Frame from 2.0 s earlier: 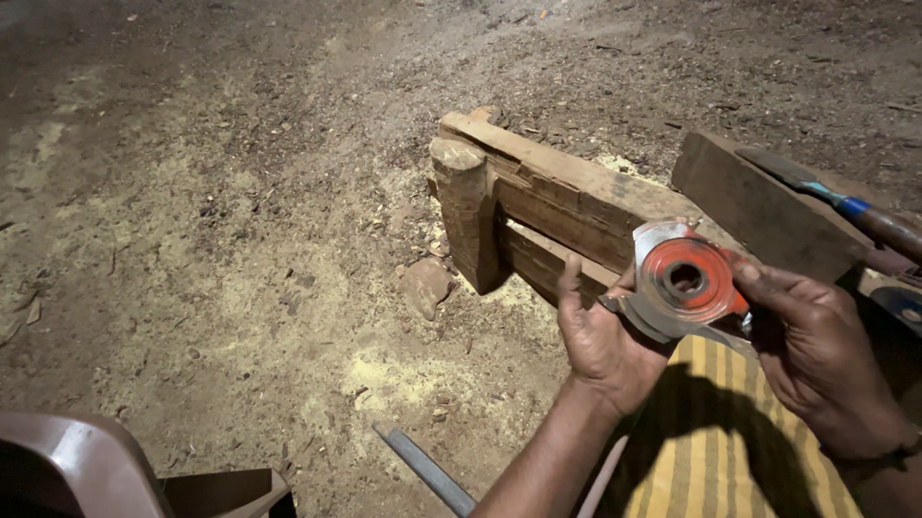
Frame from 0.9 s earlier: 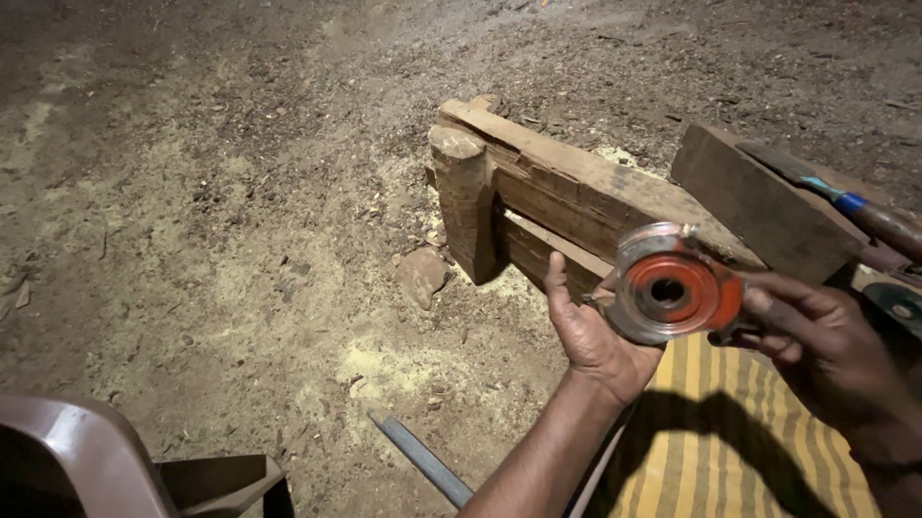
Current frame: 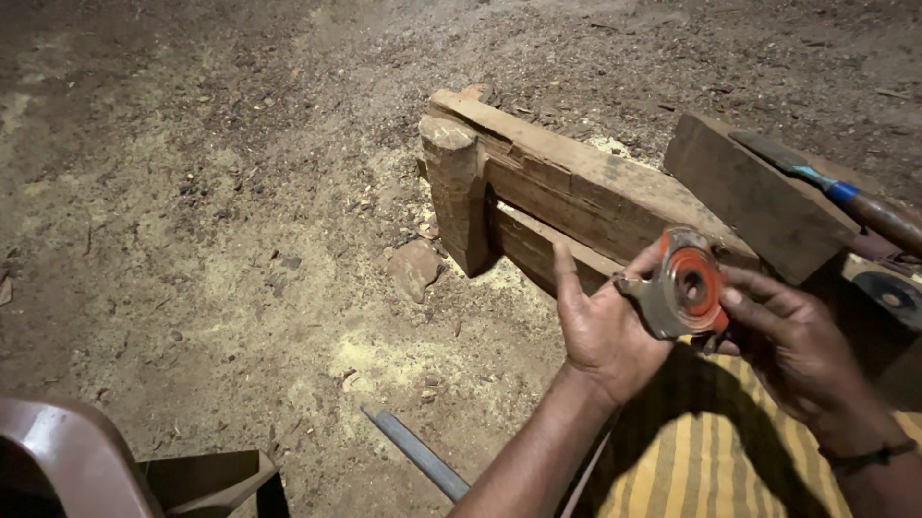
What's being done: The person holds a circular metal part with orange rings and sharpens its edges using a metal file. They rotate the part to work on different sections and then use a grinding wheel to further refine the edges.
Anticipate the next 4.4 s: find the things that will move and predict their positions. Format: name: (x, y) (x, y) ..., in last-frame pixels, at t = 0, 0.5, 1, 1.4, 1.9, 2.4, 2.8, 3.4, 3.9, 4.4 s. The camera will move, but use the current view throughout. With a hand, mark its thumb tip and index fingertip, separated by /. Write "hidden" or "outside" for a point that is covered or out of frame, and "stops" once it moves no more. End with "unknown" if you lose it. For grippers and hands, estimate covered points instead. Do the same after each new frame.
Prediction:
circular metal part with orange rings: (686, 286) (686, 294) (690, 283) (721, 293) (705, 292) (622, 288) (632, 287) (644, 286) (812, 277) (600, 365)
left hand: (547, 250)/(673, 236) (557, 247)/(657, 240) (614, 246)/(666, 237) (661, 260)/(684, 232) (616, 249)/(678, 245) (570, 271)/(630, 263) (567, 273)/(644, 255) (568, 276)/(656, 263) (693, 292)/(665, 252) (662, 315)/(666, 272)
right hand: (731, 293)/(711, 275) (740, 307)/(707, 290) (777, 295)/(737, 271) (801, 294)/(749, 270) (801, 304)/(740, 276) (756, 298)/(750, 260) (701, 302)/(702, 255) (701, 306)/(694, 248) (796, 295)/(792, 268) (623, 360)/(612, 356)

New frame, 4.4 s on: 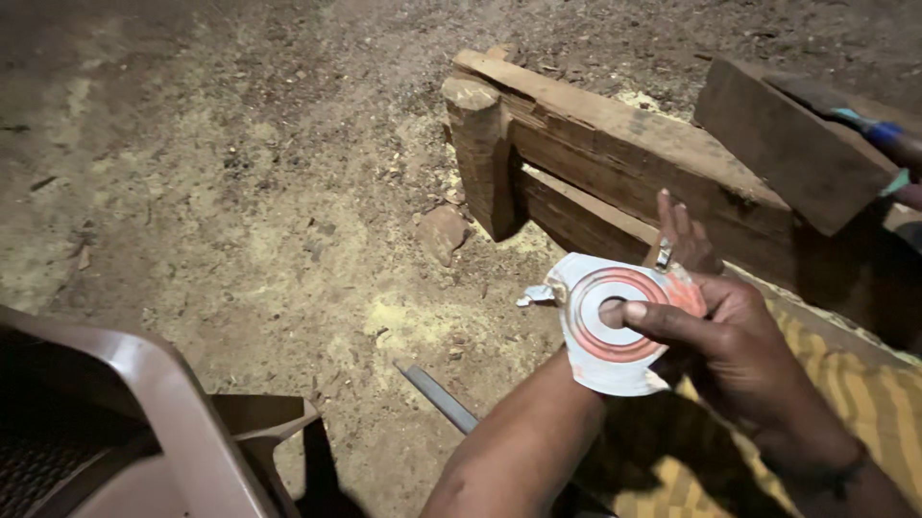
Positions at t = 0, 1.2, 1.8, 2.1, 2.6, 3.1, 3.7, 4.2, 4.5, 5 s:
circular metal part with orange rings: (617, 315) (670, 284) (744, 247) (636, 263) (612, 277) (602, 280) (587, 291) (597, 288) (602, 298) (639, 256)
left hand: (692, 277)/(699, 233) (699, 301)/(712, 263) (589, 188)/(585, 168) (628, 279)/(639, 218) (605, 279)/(606, 246) (592, 285)/(594, 249) (571, 305)/(561, 274) (592, 298)/(596, 264) (599, 320)/(601, 290) (635, 272)/(638, 239)
right hand: (640, 309)/(631, 307) (687, 279)/(682, 252) (768, 239)/(770, 203) (651, 266)/(654, 230) (632, 306)/(640, 272) (626, 335)/(631, 312) (624, 329)/(629, 303) (634, 334)/(637, 316) (638, 331)/(636, 306) (673, 283)/(665, 270)

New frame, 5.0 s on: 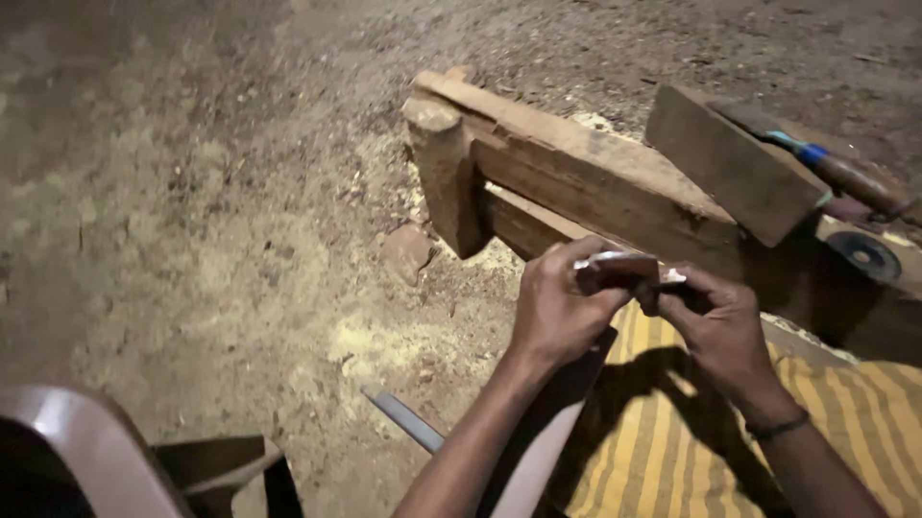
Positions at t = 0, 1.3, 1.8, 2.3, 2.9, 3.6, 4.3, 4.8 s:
circular metal part with orange rings: (622, 270) (689, 168) (702, 179) (740, 173) (765, 144) (773, 145) (785, 143) (812, 139)
metal file with wooden handle and blue collar: (811, 154) outside (916, 213) (918, 205) (881, 198) stops
gray grinding disc: (864, 255) (864, 255) (864, 255) (864, 255) (856, 263) outside outside outside
left hand: (621, 287)/(622, 254) (707, 175)/(691, 171) (717, 189)/(705, 183) (758, 184)/(748, 174) (781, 149)/(768, 145) (788, 151)/(789, 141) (790, 145)/(796, 114) (817, 133)/(842, 114)
right hand: (655, 295)/(647, 283) (912, 202)/outside outside outside (809, 287)/(843, 247) outside outside outside

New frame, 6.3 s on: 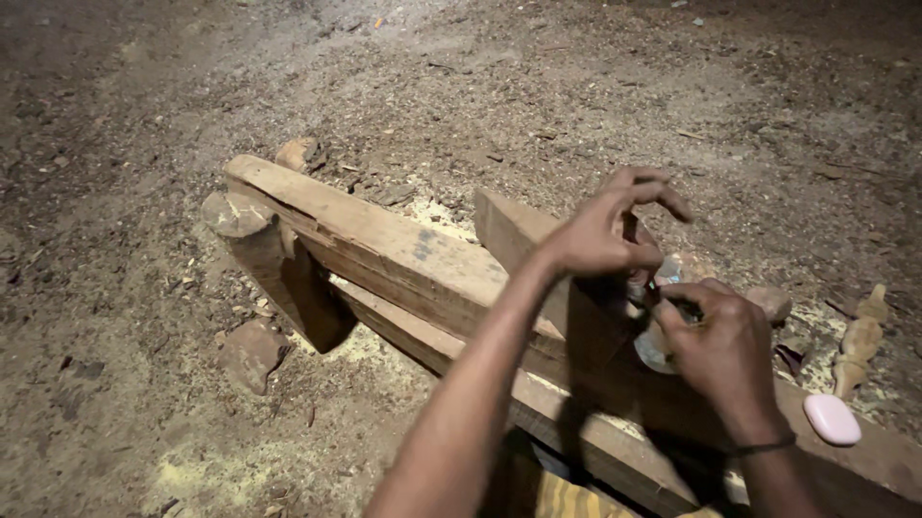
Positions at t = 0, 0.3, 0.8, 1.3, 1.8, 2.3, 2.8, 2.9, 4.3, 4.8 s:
circular metal part with orange rings: (638, 259) (645, 253) (640, 269) (654, 273) (660, 272) (657, 265) (667, 264) (662, 263) (671, 255) (666, 261)
gray grinding disc: (660, 334) (656, 346) (778, 394) (780, 381) (773, 395) (765, 379) (796, 387) (784, 385) (740, 377) (812, 382)
left hand: (662, 257)/(681, 217) (671, 220)/(653, 211) (628, 201)/(639, 236) (636, 201)/(646, 241) (669, 208)/(644, 253) (664, 204)/(644, 245) (669, 212)/(658, 241) (669, 211)/(655, 243) (691, 207)/(666, 233) (683, 206)/(665, 229)
right hand: (660, 307)/(669, 293) (657, 318)/(672, 300) (790, 362)/(775, 343) (764, 352)/(756, 365) (761, 370)/(751, 389) (775, 378)/(770, 339) (781, 363)/(771, 378) (769, 363)/(756, 369) (770, 374)/(729, 334) (840, 378)/(852, 362)

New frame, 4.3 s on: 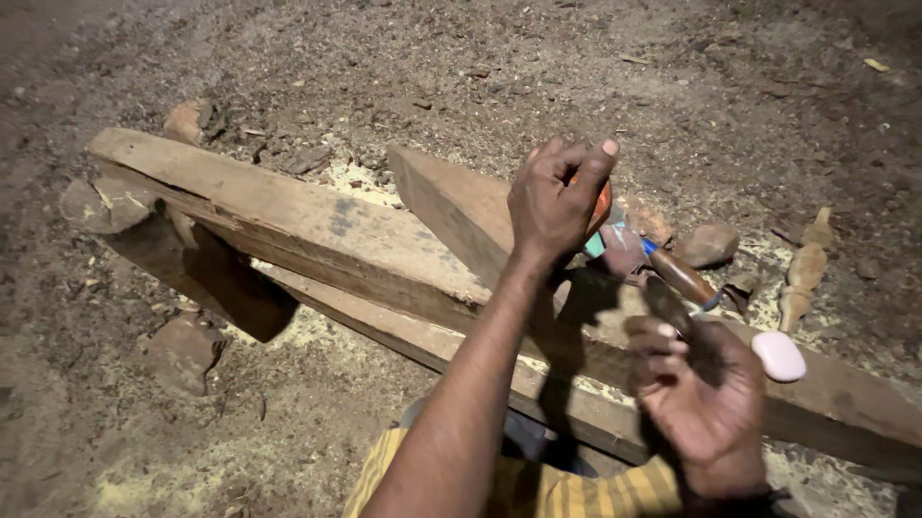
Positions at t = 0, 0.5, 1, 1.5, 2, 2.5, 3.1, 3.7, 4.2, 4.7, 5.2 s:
circular metal part with orange rings: (598, 206) (593, 212) (594, 213) (605, 212) (613, 205) (620, 203) (616, 205) (620, 205) (605, 210) (595, 209) (586, 211)
gray grinding disc: (677, 324) (757, 320) (695, 332) (731, 319) (469, 276) (432, 326) (443, 289) (442, 330) (720, 289) (752, 326) (704, 346)
left hand: (612, 149)/(593, 180) (605, 149)/(591, 176) (600, 149)/(593, 177) (613, 153)/(604, 173) (629, 169)/(617, 162) (631, 147)/(613, 174) (639, 162)/(621, 158) (628, 151)/(608, 180) (612, 155)/(604, 175) (600, 148)/(576, 187) (584, 150)/(571, 192)
right hand: (700, 327)/(661, 285) (772, 319)/(784, 300) (717, 313)/(701, 296) (719, 330)/(722, 298) (514, 284)/(480, 241) (482, 311)/(433, 310) (460, 310)/(451, 282) (467, 338)/(465, 291) (803, 291)/(737, 241) (831, 325)/(739, 278) (731, 341)/(692, 319)

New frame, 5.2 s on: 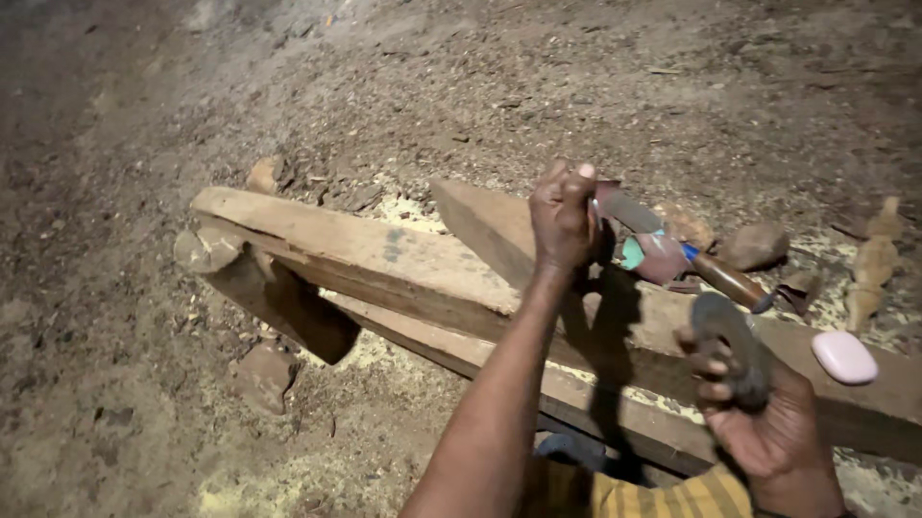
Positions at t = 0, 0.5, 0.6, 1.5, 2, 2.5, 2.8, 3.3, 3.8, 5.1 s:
circular metal part with orange rings: (595, 226) (594, 229) (593, 230) (608, 223) (606, 226) (617, 235) (612, 227) (616, 231) (611, 229) (600, 223)
gray grinding disc: (729, 351) (688, 334) (670, 331) (646, 308) (648, 310) (656, 327) (655, 316) (655, 323) (654, 312) (767, 321)
left hand: (586, 170)/(580, 208) (581, 180)/(578, 205) (579, 180)/(578, 205) (607, 184)/(597, 193) (602, 189)/(600, 183) (606, 187)/(600, 196) (605, 182)/(607, 180) (614, 186)/(604, 198) (601, 172)/(594, 208) (594, 169)/(580, 206)
right hand: (756, 345)/(714, 324) (690, 299)/(674, 282) (676, 290)/(663, 280) (636, 283)/(635, 270) (634, 284)/(633, 275) (641, 288)/(640, 273) (645, 288)/(642, 272) (646, 279)/(647, 264) (642, 278)/(641, 269) (757, 318)/(721, 257)

